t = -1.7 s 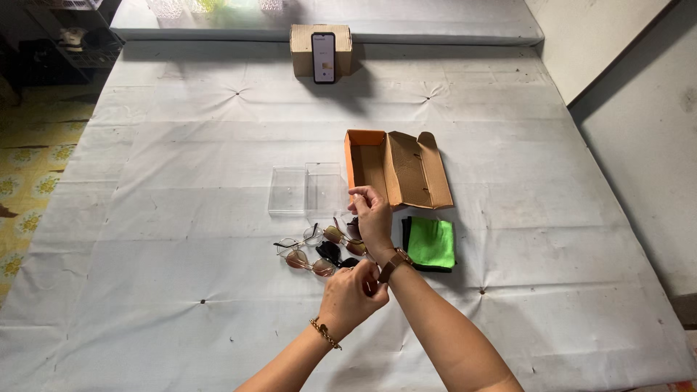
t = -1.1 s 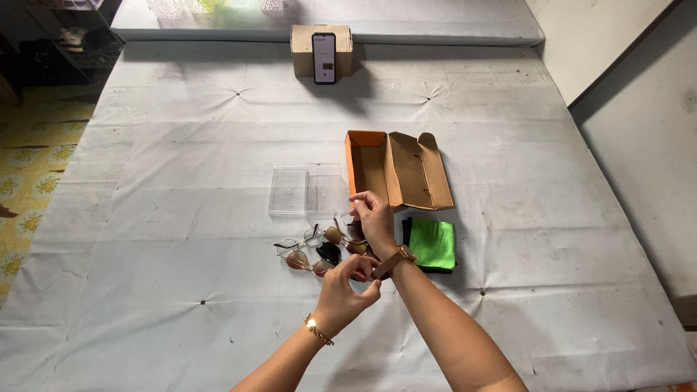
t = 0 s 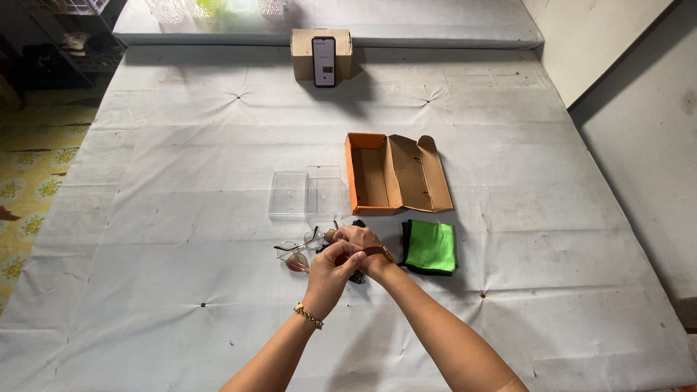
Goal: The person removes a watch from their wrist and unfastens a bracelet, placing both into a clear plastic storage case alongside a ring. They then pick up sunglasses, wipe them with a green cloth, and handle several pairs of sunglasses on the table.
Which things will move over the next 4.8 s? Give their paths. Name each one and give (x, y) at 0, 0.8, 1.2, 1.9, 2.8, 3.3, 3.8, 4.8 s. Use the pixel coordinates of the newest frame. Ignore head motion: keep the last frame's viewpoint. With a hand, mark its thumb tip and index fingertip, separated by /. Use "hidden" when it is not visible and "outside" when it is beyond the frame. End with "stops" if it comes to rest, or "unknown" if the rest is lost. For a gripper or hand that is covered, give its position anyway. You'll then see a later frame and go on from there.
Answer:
brown strap wristwatch: (374, 252) (349, 248) (347, 247) (354, 241) (349, 243) stops
left hand: (361, 254)/(361, 255) (348, 242)/(349, 244) (343, 237)/(345, 239) (335, 241)/(342, 250) (346, 252)/(347, 250) (349, 253)/(352, 240) (354, 258)/(352, 244) (353, 262)/(355, 237)
right hand: (340, 251)/(340, 240) (343, 258)/(339, 261) (354, 261)/(341, 257) (369, 232)/(352, 219) (353, 242)/(345, 221) (348, 241)/(349, 234) (350, 246)/(360, 245) (356, 247)/(361, 247)

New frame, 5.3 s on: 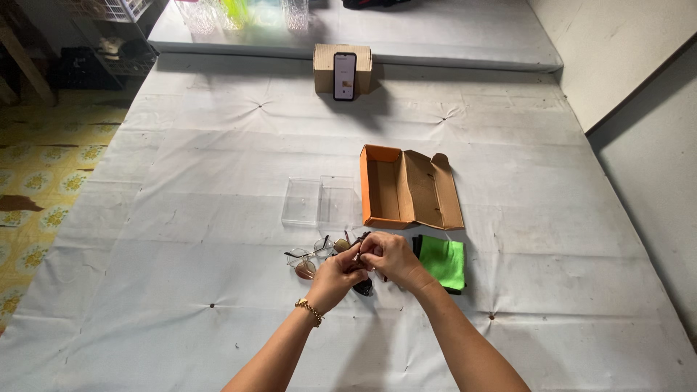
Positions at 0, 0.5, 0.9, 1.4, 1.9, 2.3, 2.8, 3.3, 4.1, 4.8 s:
left hand: (364, 274)/(365, 243) (362, 273)/(367, 246) (358, 275)/(366, 251) (352, 276)/(366, 256) (351, 274)/(365, 257) (350, 269)/(365, 250) (355, 256)/(361, 252) (360, 257)/(360, 260) (354, 267)/(364, 260) (353, 255)/(366, 242)
right hand: (366, 256)/(367, 255) (366, 258)/(367, 257) (372, 250)/(374, 251) (382, 234)/(384, 232) (384, 236)/(379, 234) (379, 249)/(373, 251) (378, 251)/(370, 256) (375, 244)/(371, 251) (384, 236)/(378, 238) (372, 247)/(364, 252)

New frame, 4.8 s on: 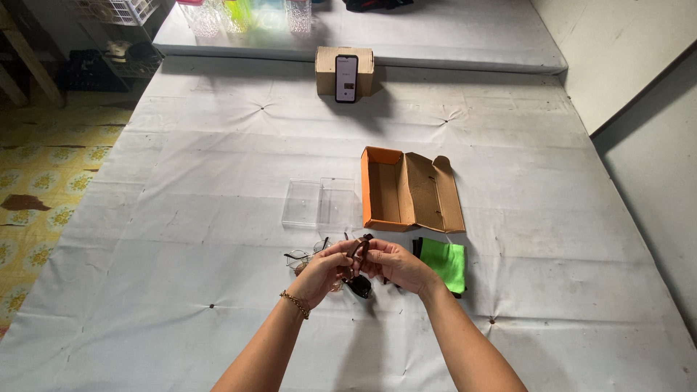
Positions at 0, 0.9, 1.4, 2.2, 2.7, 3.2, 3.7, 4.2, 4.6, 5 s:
brown strap wristwatch: (358, 253) (358, 257) (358, 261) (337, 212) (331, 194) stops
small gold ring: hidden hidden hidden hidden (364, 189) (362, 191) (368, 195) (359, 234) (349, 245) (345, 250)
left hand: (349, 258)/(364, 244) (358, 267)/(353, 236) (355, 256)/(348, 242) (303, 238)/(304, 227) (301, 224)/(303, 213) (300, 218)/(303, 209) (303, 221)/(306, 211) (324, 227)/(325, 216) (341, 251)/(346, 243) (336, 260)/(347, 251)
right hand: (369, 250)/(361, 255) (373, 249)/(363, 241) (370, 271)/(369, 268) (347, 214)/(347, 209) (336, 197)/(335, 192) (335, 195)/(336, 190) (340, 202)/(338, 191) (349, 249)/(337, 243) (340, 270)/(338, 271) (353, 279)/(358, 284)

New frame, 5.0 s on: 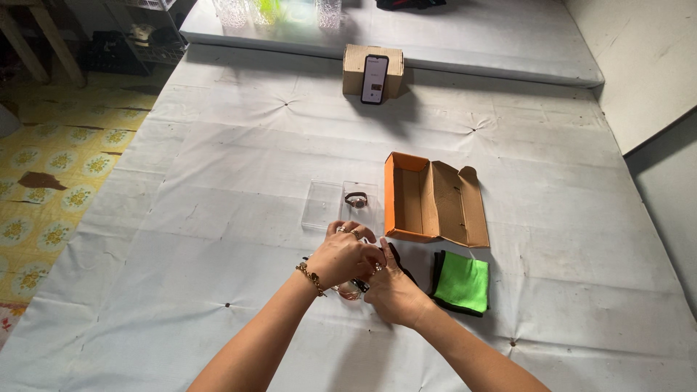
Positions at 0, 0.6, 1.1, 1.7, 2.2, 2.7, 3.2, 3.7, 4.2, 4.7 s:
small gold ring: (377, 266) (374, 263) (371, 257) (371, 252) (380, 239) (386, 240) (379, 245) (377, 246) stops
left hand: (366, 275)/(379, 267) (366, 272)/(379, 268) (368, 265)/(381, 258) (365, 261)/(373, 250) (358, 224)/(366, 220) (376, 242)/(378, 232) (378, 244)/(378, 239) stops
right hand: (382, 295)/(386, 301) (378, 301)/(379, 308) (367, 295)/(356, 286) (367, 284)/(345, 291) (366, 275)/(365, 280) (431, 201)/(401, 180) (422, 201)/(389, 182) (420, 203)/(384, 186) (417, 204)/(379, 190) (420, 203)/(378, 191)

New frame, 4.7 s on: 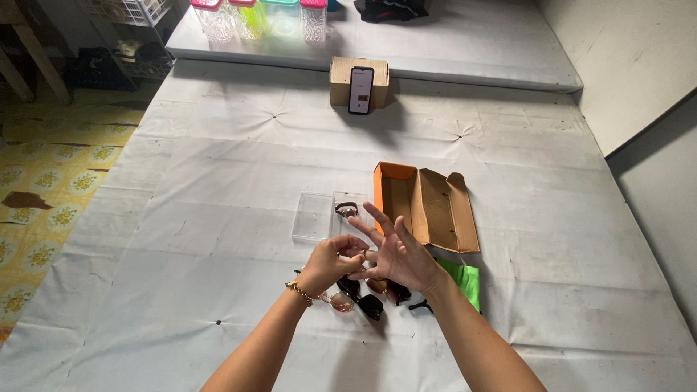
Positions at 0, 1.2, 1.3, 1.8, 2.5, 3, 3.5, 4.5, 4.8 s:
small gold ring: (362, 255) (358, 250) (358, 249) (351, 252) (350, 226) (334, 218) (332, 214) hidden hidden
left hand: (361, 257)/(364, 251) (354, 254)/(350, 233) (356, 255)/(351, 233) (349, 255)/(347, 235) (313, 248)/(313, 232) (298, 242)/(300, 231) (296, 238)/(298, 228) (331, 230)/(335, 221) (340, 232)/(342, 221)
right hand: (404, 214)/(364, 203) (365, 249)/(364, 252) (363, 247)/(364, 251) (355, 252)/(358, 255) (354, 226)/(355, 225) (337, 217)/(337, 217) (332, 216)/(330, 212) (332, 252)/(327, 248) (326, 276)/(324, 272)

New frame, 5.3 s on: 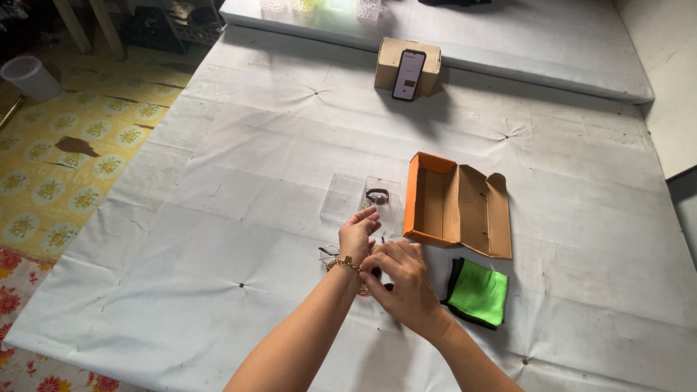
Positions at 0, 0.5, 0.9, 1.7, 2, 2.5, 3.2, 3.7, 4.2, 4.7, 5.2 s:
left hand: (374, 220)/(376, 207) (370, 211)/(372, 199) (369, 213)/(370, 200) (367, 209)/(373, 199) (366, 208)/(372, 197) (367, 210)/(373, 198) (387, 220)/(391, 206) (362, 205)/(371, 196) stops
right hand: (363, 274)/(368, 271) (373, 275)/(379, 270) (373, 278)/(380, 275) (367, 274)/(367, 263) (371, 271)/(374, 267) (376, 271)/(380, 269) (373, 260)/(375, 257) (377, 257)/(377, 252) (367, 268)/(373, 262) (366, 268)/(374, 264) (370, 261)/(376, 261)

